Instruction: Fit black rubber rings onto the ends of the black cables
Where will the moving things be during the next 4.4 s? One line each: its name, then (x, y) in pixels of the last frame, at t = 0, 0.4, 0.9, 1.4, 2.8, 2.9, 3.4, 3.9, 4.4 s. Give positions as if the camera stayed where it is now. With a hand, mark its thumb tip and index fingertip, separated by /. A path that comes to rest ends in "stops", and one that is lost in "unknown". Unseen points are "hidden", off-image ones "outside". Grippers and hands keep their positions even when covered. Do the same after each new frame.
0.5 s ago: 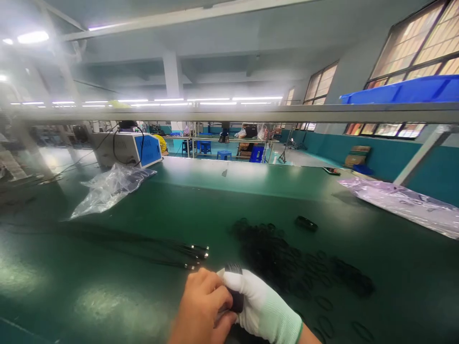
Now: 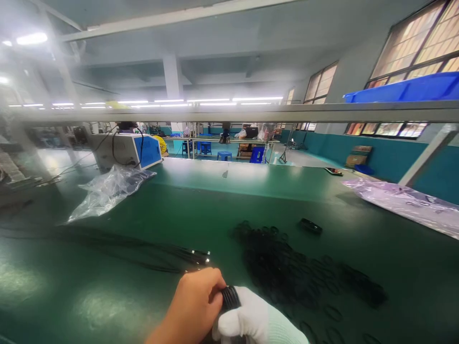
black cable: (229, 300) (269, 269) (244, 275) (249, 295) (247, 293) (244, 292) (230, 297) (228, 296) (229, 287)
left hand: (214, 294)/(224, 296) outside (234, 286)/(226, 301) unknown
right hand: (222, 332)/(215, 329) (265, 255)/(253, 254) (231, 287)/(232, 274) (243, 329)/(237, 308) (241, 322)/(226, 283) (241, 327)/(224, 287) (235, 282)/(214, 289) (235, 269)/(211, 287) (225, 299)/(218, 281)

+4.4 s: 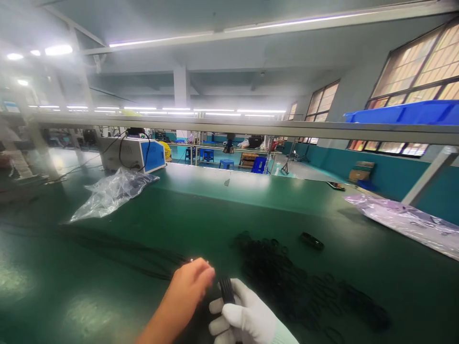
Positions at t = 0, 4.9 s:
left hand: (219, 276)/(218, 283) (142, 264)/(154, 266)
right hand: (223, 311)/(216, 292) (215, 266)/(200, 274)

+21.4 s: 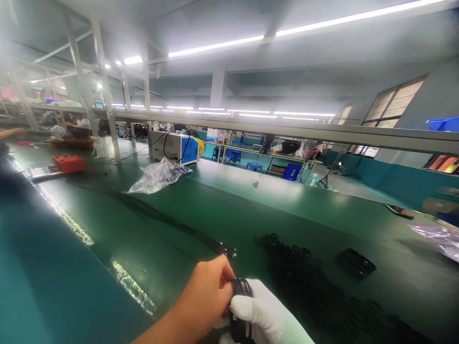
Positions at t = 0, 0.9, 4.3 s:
black cable: (242, 308) (242, 309) (246, 296)
left hand: (226, 287)/(231, 288) (228, 286)/(229, 279) (241, 325)/(253, 288)

